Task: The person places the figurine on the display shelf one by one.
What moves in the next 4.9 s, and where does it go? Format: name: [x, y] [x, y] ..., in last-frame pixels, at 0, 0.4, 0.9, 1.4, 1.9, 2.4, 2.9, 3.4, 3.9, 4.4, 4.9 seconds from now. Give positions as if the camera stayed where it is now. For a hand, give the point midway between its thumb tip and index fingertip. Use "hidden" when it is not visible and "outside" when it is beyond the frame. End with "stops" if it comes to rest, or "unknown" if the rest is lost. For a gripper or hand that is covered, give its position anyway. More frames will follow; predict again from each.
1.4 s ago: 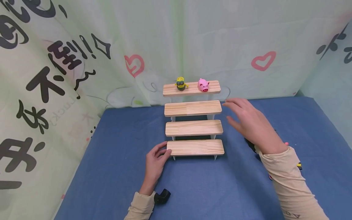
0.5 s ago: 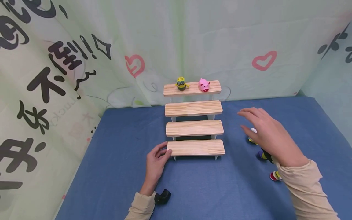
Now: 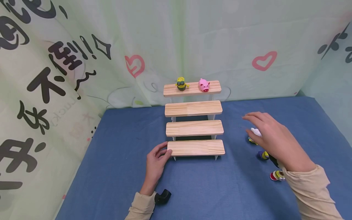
right hand: [247, 127] [251, 131] [256, 137] [262, 144] [265, 153] [269, 161] [269, 167] [270, 171] [271, 173] [271, 175] [272, 177]

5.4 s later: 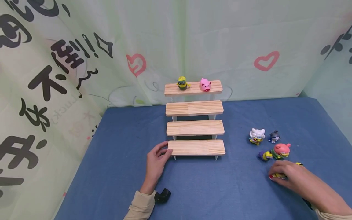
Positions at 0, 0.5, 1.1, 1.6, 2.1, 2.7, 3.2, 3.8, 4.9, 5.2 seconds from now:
yellow minion figurine with red crown: [278, 175] [275, 170] [267, 163] [260, 157] [253, 151] [244, 144] [237, 139] [229, 136] [213, 126] [211, 122]
right hand: [273, 178] [269, 173] [261, 167] [254, 161] [247, 155] [239, 147] [233, 144] [225, 140] [211, 131] [208, 127]

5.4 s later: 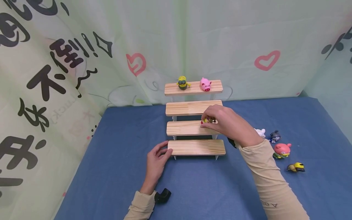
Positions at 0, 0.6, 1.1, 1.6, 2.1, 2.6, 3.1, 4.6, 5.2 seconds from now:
yellow minion figurine with red crown: [208, 120] [201, 114] [195, 110] [191, 106] [188, 104] stops
right hand: [206, 125] [198, 119] [193, 115] [189, 112] [186, 109] [185, 107] [184, 106] [186, 103] [195, 105]

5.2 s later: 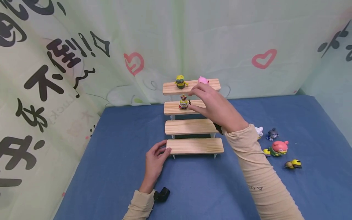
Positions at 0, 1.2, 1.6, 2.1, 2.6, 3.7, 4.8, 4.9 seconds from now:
right hand: [193, 104] [214, 113] [219, 116] [221, 120] [222, 122] [234, 130] [251, 139] [252, 140]

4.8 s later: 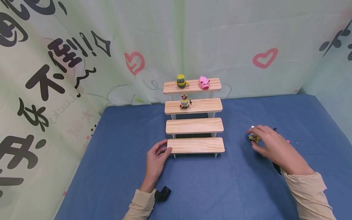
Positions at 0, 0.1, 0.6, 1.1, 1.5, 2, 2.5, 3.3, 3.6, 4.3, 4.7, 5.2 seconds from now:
yellow and dark blue minion figurine: hidden hidden [266, 151] [266, 151] [266, 151] [266, 151] [264, 152] [264, 151] [263, 149] [258, 143] [253, 139] [250, 136]
right hand: [252, 138] [253, 139] [256, 144] [259, 146] [260, 149] [261, 152] [262, 152] [261, 151] [260, 149] [256, 143] [252, 140] [248, 136]

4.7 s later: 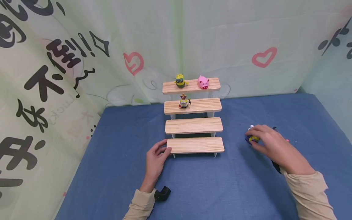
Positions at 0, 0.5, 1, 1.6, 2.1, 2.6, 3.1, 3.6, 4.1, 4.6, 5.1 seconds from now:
yellow and dark blue minion figurine: [252, 139] [249, 135] [244, 131] [238, 125] [233, 120] [227, 114] [221, 110] [216, 106] [211, 104] [209, 102] [208, 102]
right hand: [251, 139] [247, 135] [242, 131] [237, 127] [233, 122] [227, 116] [221, 112] [216, 108] [212, 105] [210, 103] [208, 104]

